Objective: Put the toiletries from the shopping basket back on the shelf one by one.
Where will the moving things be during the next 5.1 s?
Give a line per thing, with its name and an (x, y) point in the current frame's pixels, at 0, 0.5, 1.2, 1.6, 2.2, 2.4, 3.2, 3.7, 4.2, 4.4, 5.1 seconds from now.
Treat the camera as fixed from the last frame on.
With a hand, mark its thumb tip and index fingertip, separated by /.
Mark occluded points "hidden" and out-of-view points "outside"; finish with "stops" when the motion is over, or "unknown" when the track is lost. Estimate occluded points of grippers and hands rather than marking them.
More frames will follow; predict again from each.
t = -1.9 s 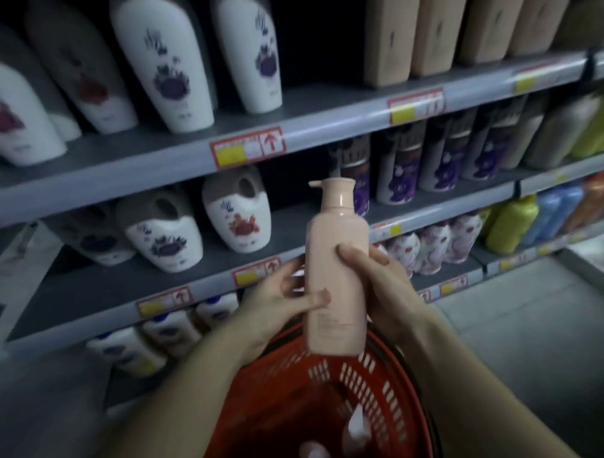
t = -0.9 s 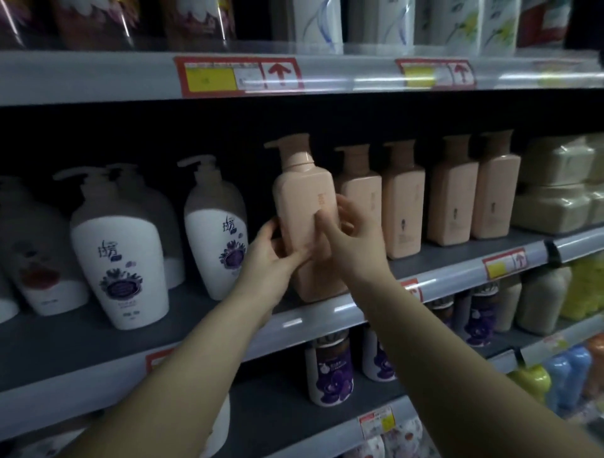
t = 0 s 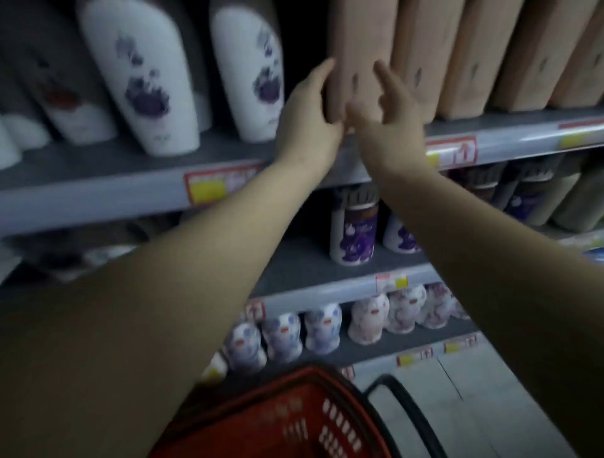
white pump bottle with purple label: hidden outside outside outside outside outside outside hidden outside outside (201, 25)
left hand: (342, 123)/(326, 69) (294, 397)/(295, 368) outside (268, 437)/(266, 436) (197, 387)/(209, 395) (164, 449)/(196, 391) (39, 446)/(40, 341) outside (138, 55)/outside (221, 53)/outside (216, 101)/(186, 68)
right hand: (353, 104)/(379, 65) (312, 352)/(317, 321) (334, 437)/(330, 416) outside/(311, 449) outside/(206, 439) (188, 415)/(196, 396) outside/(86, 333) outside outside (210, 4)/outside (265, 89)/(302, 65)

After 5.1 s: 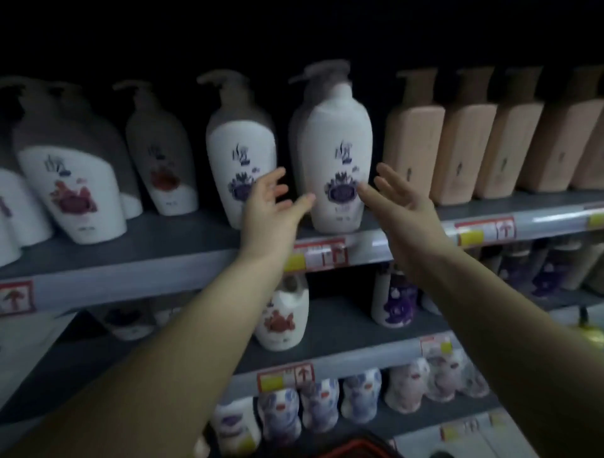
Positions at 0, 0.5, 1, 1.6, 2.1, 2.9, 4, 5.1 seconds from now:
white pump bottle with orange-red label: outside outside outside outside outside outside (41, 341) (141, 169)
left hand: (312, 194)/(286, 167) (310, 396)/(302, 380) outside outside outside outside outside/(82, 285) (141, 177)/(131, 167)
right hand: (355, 188)/(374, 165) (347, 393)/(349, 363) outside outside outside outside/(282, 418) (29, 251)/(71, 265) (153, 153)/(168, 139)

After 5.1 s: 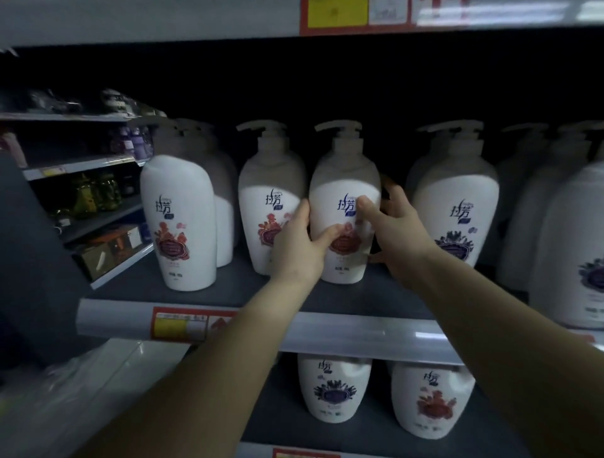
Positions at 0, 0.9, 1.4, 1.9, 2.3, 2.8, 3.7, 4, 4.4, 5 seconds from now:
white pump bottle with orange-red label: (344, 212) (355, 228) stops
white handled jug with purple label: outside outside outside outside outside outside outside outside outside (219, 385)
left hand: (349, 222)/(320, 206) (373, 315)/(369, 293) unknown
right hand: (359, 198)/(366, 183) (400, 282)/(395, 255) outside outside outside outside outside outside (262, 428)/(249, 443) (260, 354)/(251, 360)

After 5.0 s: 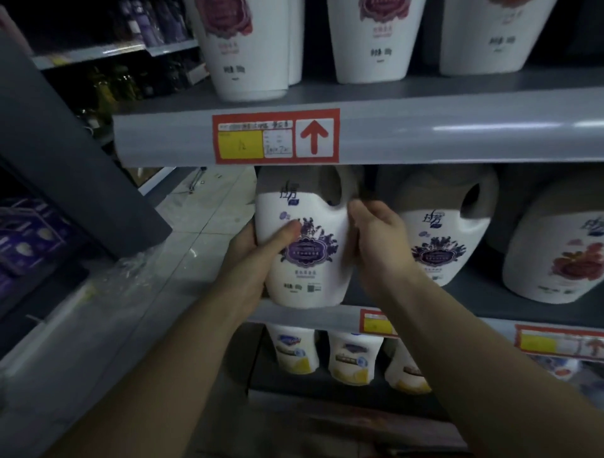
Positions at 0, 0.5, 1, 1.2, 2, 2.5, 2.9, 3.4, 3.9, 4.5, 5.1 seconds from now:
white handled jug with purple label: (307, 231) (317, 225) (318, 222) (320, 223) (354, 228) (354, 228) (354, 228) (323, 230) (325, 223) (322, 231) (322, 231)
white handled jug with purple label: (442, 227) (442, 227) (442, 227) (442, 227) (442, 227) (442, 227) (442, 227) (439, 233) (445, 228) (497, 231) (497, 231)
white handled jug with red label: (562, 241) (562, 241) (562, 241) (562, 241) (562, 241) (562, 241) (562, 241) (562, 241) (562, 241) (562, 241) (549, 237)
left hand: (299, 226)/(299, 215) (314, 248)/(301, 217) (317, 244)/(302, 212) (318, 243)/(293, 212) (303, 210)/(292, 199) (465, 26)/(482, 43) (388, 227)/(375, 239) (341, 240)/(290, 206) (342, 238)/(295, 207) (347, 255)/(318, 246) (593, 244)/(529, 223)
right hand: (348, 205)/(338, 210) (361, 208)/(356, 211) (363, 209)/(358, 214) (364, 206)/(360, 210) (394, 255)/(381, 229) (558, 72)/(526, 79) (571, 255)/(559, 260) (430, 251)/(468, 223) (428, 252)/(464, 226) (473, 257)/(498, 221) outside

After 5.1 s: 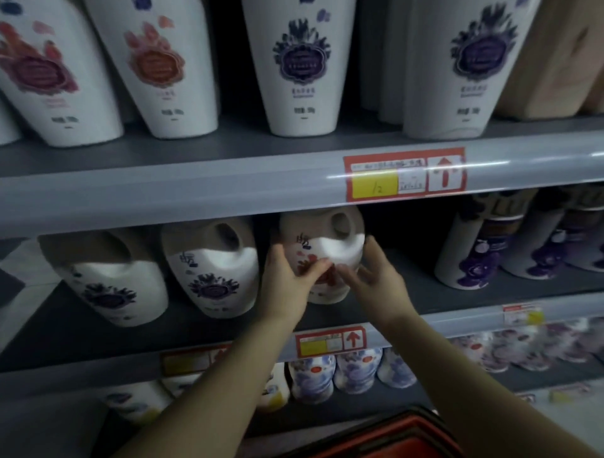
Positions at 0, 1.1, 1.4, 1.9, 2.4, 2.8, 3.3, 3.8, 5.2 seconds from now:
white pump bottle with purple label: (467, 57) (467, 57) (467, 57) (464, 7) outside outside stops
white pump bottle with orange-red label: (160, 57) (160, 57) (160, 57) (160, 57) (160, 57) (160, 57) (160, 57) (160, 57) (163, 17)
white pump bottle with purple label: (302, 55) (302, 55) (302, 55) (302, 55) (302, 55) (297, 18) (310, 16) (301, 10) (301, 10)
left hand: (327, 260)/(295, 246) (367, 243)/(349, 213) (480, 153)/(509, 113) outside outside outside (318, 29)/outside (165, 9)/outside (168, 71)/(96, 12)
right hand: (333, 266)/(358, 234) (382, 230)/(372, 200) (495, 168)/(461, 190) outside outside outside (338, 28)/(334, 18) (242, 41)/outside (146, 41)/(181, 71)

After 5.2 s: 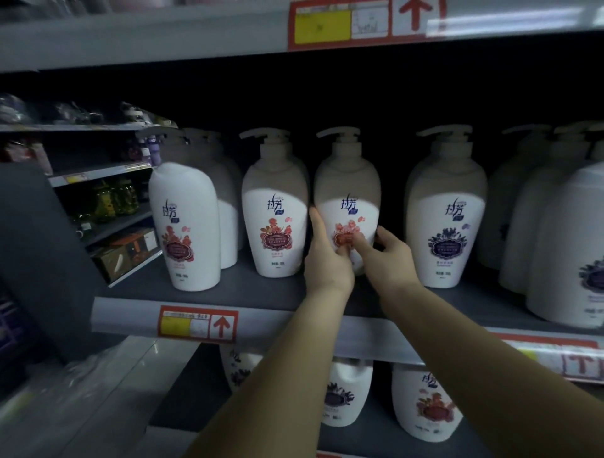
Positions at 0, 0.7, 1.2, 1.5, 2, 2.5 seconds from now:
left hand: (346, 241)/(310, 204) (345, 244)/(328, 203) outside outside outside outside/(588, 388)
right hand: (347, 233)/(351, 238) (381, 226)/(395, 219) outside outside outside outside

